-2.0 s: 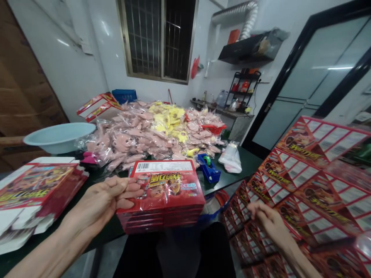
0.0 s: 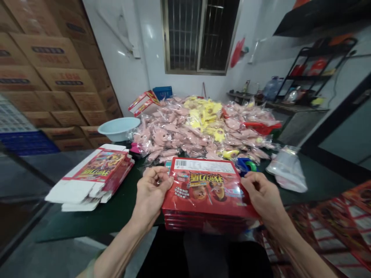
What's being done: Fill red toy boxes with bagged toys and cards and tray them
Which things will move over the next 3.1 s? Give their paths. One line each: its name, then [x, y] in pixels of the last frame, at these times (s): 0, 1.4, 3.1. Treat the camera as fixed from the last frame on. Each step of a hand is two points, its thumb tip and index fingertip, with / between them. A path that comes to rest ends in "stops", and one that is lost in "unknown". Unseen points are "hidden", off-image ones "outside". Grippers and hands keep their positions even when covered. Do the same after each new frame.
wrapped bundle of red toy boxes: [206, 195] outside hidden

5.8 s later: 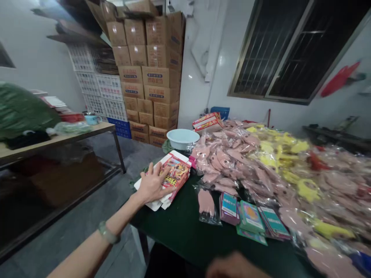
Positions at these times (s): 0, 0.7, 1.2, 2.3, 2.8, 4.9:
red toy box: [169, 175] [173, 172] [265, 245] [261, 234] [271, 235] hidden
left hand: [174, 186]/[170, 167] [173, 186]/[160, 160] [247, 236]/[240, 222] [233, 209]/[232, 203] [248, 220]/[259, 221] unknown

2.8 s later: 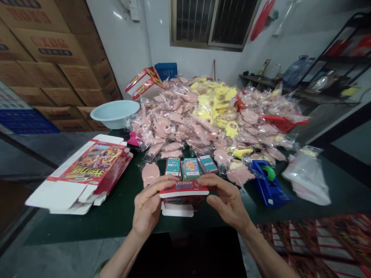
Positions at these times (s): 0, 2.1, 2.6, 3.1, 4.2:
piece of clear tape: hidden [278, 183] [284, 202] [285, 218] [190, 207]
right hand: [205, 195]/[199, 186] [285, 180]/[283, 182] [295, 194]/[297, 205] [287, 213]/[287, 222] [195, 217]/[193, 220]

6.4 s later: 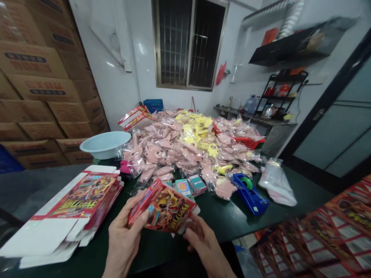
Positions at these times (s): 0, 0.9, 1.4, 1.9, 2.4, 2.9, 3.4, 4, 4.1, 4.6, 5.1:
red toy box: [165, 208] [161, 216] [158, 221] [168, 198] [166, 197] [174, 197] [173, 202] [163, 228] [161, 232] [143, 231] [141, 232]
bagged pink toy: hidden [182, 153] [188, 151] [179, 164] [178, 176] [181, 171] [182, 168] hidden hidden hidden hidden
right hand: [186, 229]/[185, 216] [180, 149]/[183, 149] [192, 151]/[191, 157] [177, 170]/[185, 155] [170, 198]/[163, 196] [189, 176]/[214, 158] [178, 175]/[191, 155] outside/[140, 244] outside/[139, 250] [202, 188]/[198, 187] [199, 193]/[198, 199]

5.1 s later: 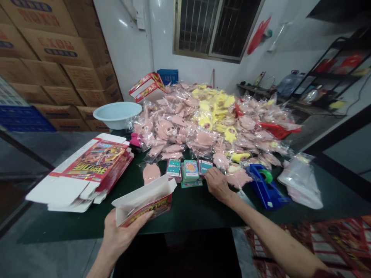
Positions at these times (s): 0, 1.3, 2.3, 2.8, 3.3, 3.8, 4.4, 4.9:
red toy box: [145, 205] [150, 207] [175, 207] [167, 200] [164, 203] [164, 209] [165, 207] [162, 214]
small teal and green cards: [205, 168] [188, 167] hidden hidden hidden hidden hidden hidden
left hand: [151, 212]/[144, 205] [149, 218]/[147, 208] [175, 222]/[178, 205] [173, 214]/[165, 193] [158, 216]/[148, 202] [143, 206]/[140, 193] [147, 216]/[147, 207] [143, 213]/[152, 209]
right hand: [207, 177]/[205, 182] [190, 172]/[192, 173] [209, 196]/[194, 191] [163, 216]/[170, 203] [181, 200]/[183, 184] [186, 202]/[182, 190] [185, 208]/[182, 199] [184, 215]/[173, 204]

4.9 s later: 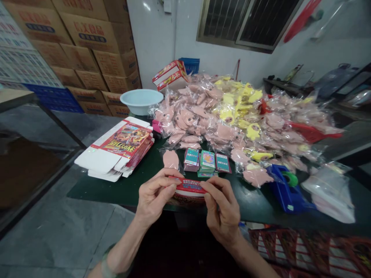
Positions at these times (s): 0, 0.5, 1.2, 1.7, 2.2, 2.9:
red toy box: [190, 191] [189, 187] [200, 181] [197, 179] [202, 180] [207, 184]
piece of clear tape: hidden hidden [302, 188] [301, 206] [302, 225] [214, 189]
left hand: [173, 187]/[180, 185] [185, 193]/[184, 186] [198, 184]/[192, 171] [197, 183]/[188, 169] [198, 182]/[191, 170] [203, 188]/[197, 179]
right hand: [208, 196]/[201, 184] [210, 196]/[215, 180] [304, 191]/[307, 199] [314, 197]/[312, 201] [303, 208]/[301, 213] [221, 188]/[234, 178]

